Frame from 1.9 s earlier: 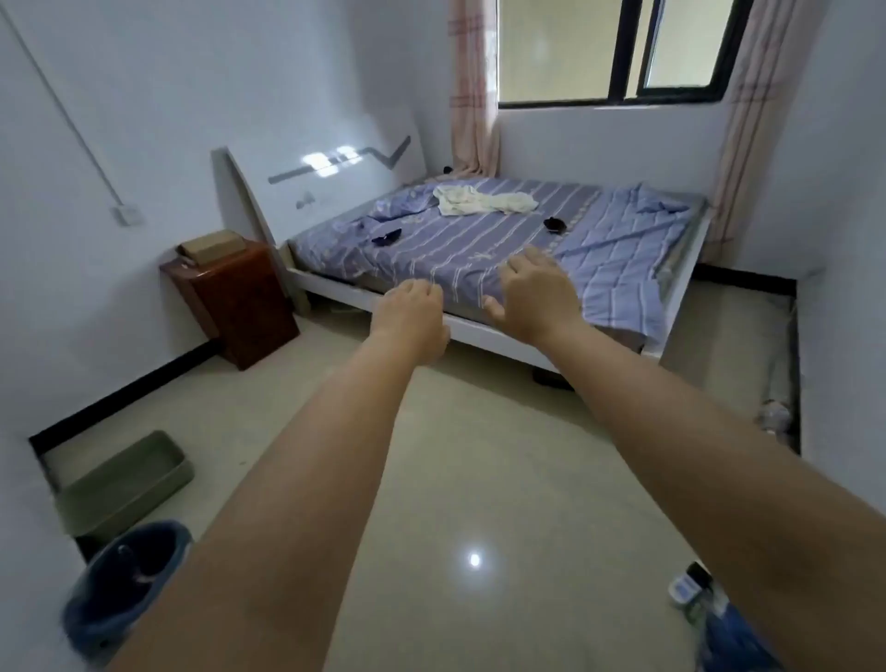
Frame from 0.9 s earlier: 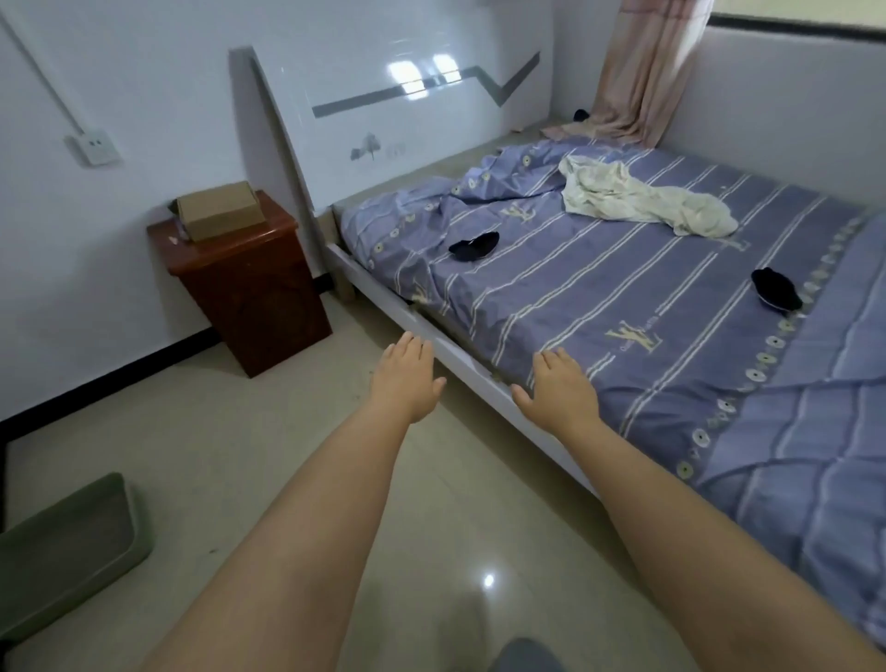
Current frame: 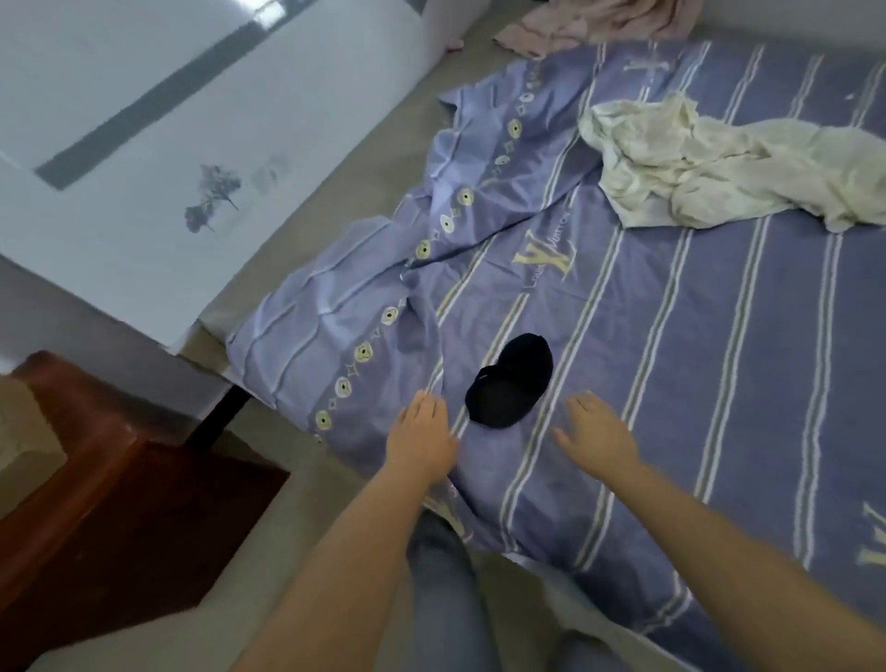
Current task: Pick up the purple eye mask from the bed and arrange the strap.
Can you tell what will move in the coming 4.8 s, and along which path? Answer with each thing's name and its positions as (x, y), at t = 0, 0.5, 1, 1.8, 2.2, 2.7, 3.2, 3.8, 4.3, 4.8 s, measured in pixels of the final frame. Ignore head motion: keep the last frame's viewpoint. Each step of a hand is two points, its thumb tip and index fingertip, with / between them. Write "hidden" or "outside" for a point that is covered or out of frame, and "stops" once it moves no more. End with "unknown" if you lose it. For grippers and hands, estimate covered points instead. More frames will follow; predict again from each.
purple eye mask with black back: (509, 381) (513, 379) (524, 340) (518, 339) (564, 182) outside outside outside outside outside
left hand: (454, 430)/(436, 389) (491, 375)/(484, 375) (487, 305)/(490, 294) (503, 320)/(502, 326) (551, 154)/(552, 157) outside (510, 13)/outside outside outside outside
right hand: (552, 426)/(567, 398) (518, 447)/(517, 415) (543, 376)/(544, 384) (537, 351)/(530, 351) (603, 196)/(594, 202) outside outside outside outside/(687, 17) outside

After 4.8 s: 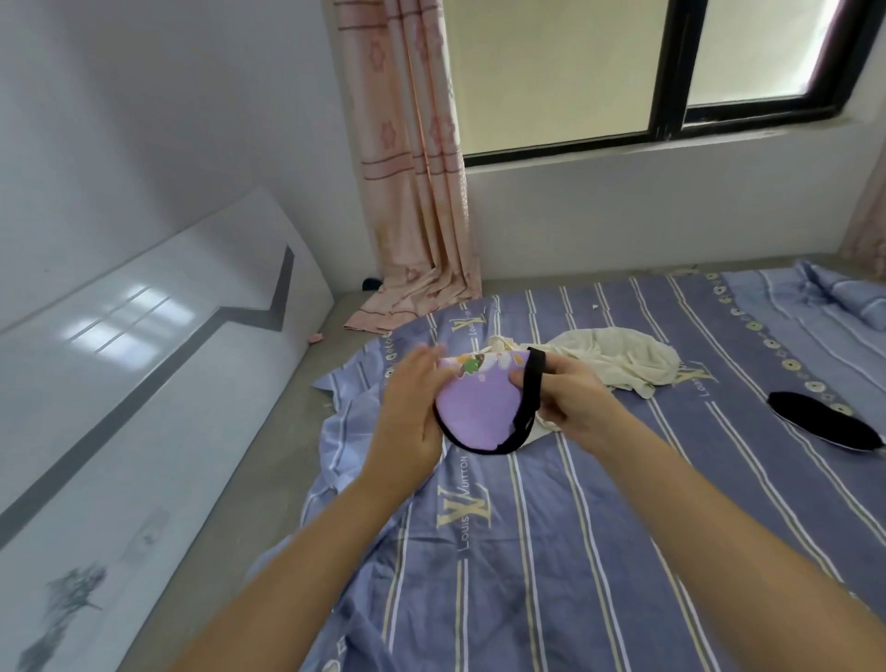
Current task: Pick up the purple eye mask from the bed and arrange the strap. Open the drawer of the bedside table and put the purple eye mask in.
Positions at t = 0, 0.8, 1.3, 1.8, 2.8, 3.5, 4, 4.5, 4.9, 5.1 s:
purple eye mask with black back: (485, 405) (459, 424) (369, 501) outside outside hidden outside outside stops
left hand: (430, 386)/(449, 370) (436, 461)/(444, 459) (319, 534)/(329, 523) outside unknown
right hand: (506, 381)/(506, 375) (490, 419)/(482, 431) (395, 486)/(393, 504) outside outside outside outside outside outside outside

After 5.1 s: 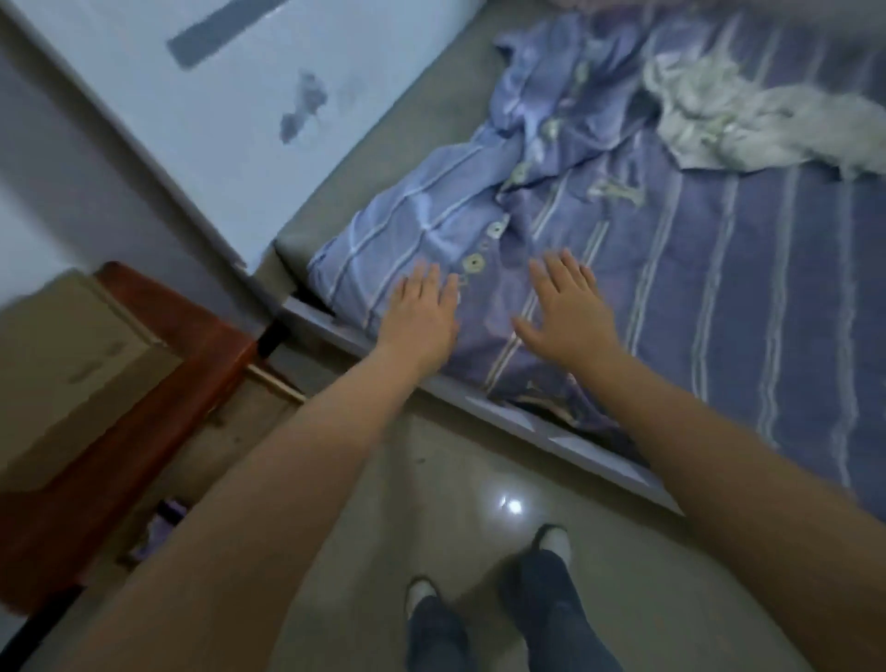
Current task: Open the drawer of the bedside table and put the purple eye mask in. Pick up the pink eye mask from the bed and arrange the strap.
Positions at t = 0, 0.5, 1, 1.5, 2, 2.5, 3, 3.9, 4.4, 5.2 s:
left hand: (455, 314)/(445, 264) outside outside outside outside outside outside outside unknown
right hand: (515, 311)/(534, 254) outside outside outside outside outside outside outside outside unknown

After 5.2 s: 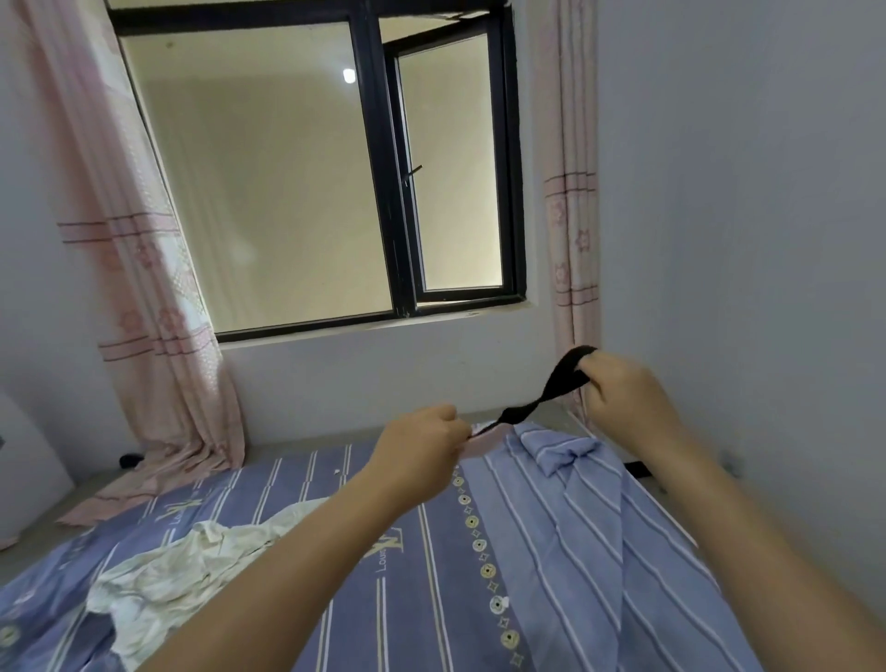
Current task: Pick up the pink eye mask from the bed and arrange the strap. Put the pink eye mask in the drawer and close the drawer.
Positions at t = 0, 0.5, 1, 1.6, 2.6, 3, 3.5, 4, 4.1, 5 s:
pink eye mask with black back: (483, 439) (461, 420) (490, 443) (519, 477) (367, 633) outside hidden hidden hidden hidden
left hand: (447, 431)/(452, 429) (406, 460)/(428, 442) (437, 485)/(470, 469) (481, 492)/(499, 497) (357, 641)/(356, 643) outside unknown
right hand: (593, 373)/(576, 383) (548, 476)/(504, 508) (574, 426)/(568, 446) (532, 434)/(537, 450) (399, 609)/(399, 604) outside unknown

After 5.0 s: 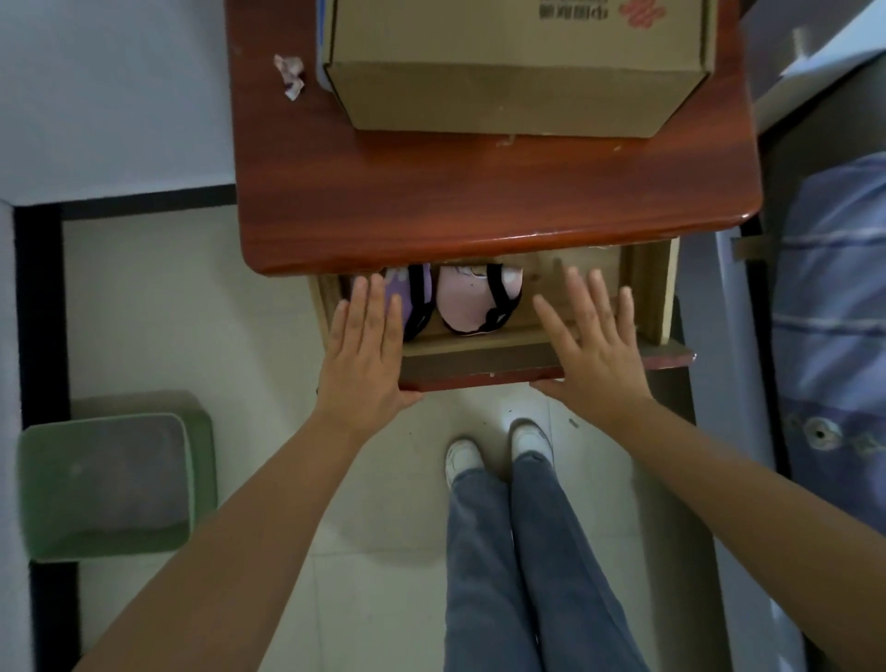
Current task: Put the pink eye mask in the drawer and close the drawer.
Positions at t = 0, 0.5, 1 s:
wooden drawer with red-brown front: (498, 333) (496, 285) (478, 266)
left hand: (417, 424)/(384, 291) (383, 342)/(357, 259) (417, 300)/(355, 222)
right hand: (529, 384)/(529, 288) (538, 316)/(566, 223) (514, 290)/(555, 227)

